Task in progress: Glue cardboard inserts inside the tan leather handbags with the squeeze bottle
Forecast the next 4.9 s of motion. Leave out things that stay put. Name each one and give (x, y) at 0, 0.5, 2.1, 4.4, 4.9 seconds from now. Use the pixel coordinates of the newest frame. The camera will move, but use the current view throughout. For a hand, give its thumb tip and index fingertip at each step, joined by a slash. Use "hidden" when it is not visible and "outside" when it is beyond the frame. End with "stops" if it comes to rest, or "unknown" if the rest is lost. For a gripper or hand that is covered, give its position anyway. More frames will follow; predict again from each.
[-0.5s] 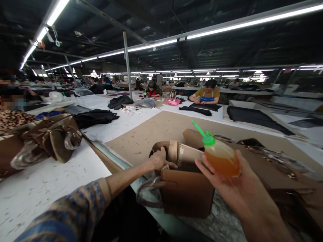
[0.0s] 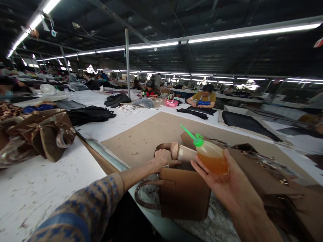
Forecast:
amber glue squeeze bottle with green nozzle: (211, 157) (233, 170) (271, 179) outside (279, 226)
left hand: (180, 163)/(169, 160) (173, 160)/(177, 157) (190, 153)/(190, 151) (195, 160)/(196, 159) (194, 161)/(196, 160)
right hand: (221, 150)/(212, 148) (247, 161)/(227, 157) (276, 189)/(279, 167) outside/(282, 222) outside/(283, 208)

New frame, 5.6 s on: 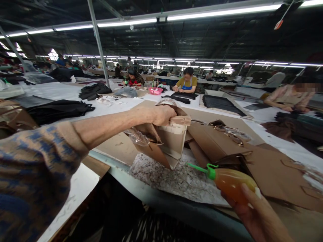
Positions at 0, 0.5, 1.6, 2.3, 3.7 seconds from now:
amber glue squeeze bottle with green nozzle: (234, 184) (201, 178) (195, 180) (190, 186) (182, 205)
tan leather handbag: (163, 138) (152, 155) (144, 169) (141, 173) (142, 170)
left hand: (166, 125)/(171, 126) (154, 151)/(158, 149) (145, 162)/(154, 157) (142, 167)/(153, 157) (145, 163)/(153, 155)
right hand: (241, 186)/(235, 171) (199, 179)/(204, 170) (196, 177)/(199, 171) (192, 181)/(194, 174) (183, 196)/(185, 186)

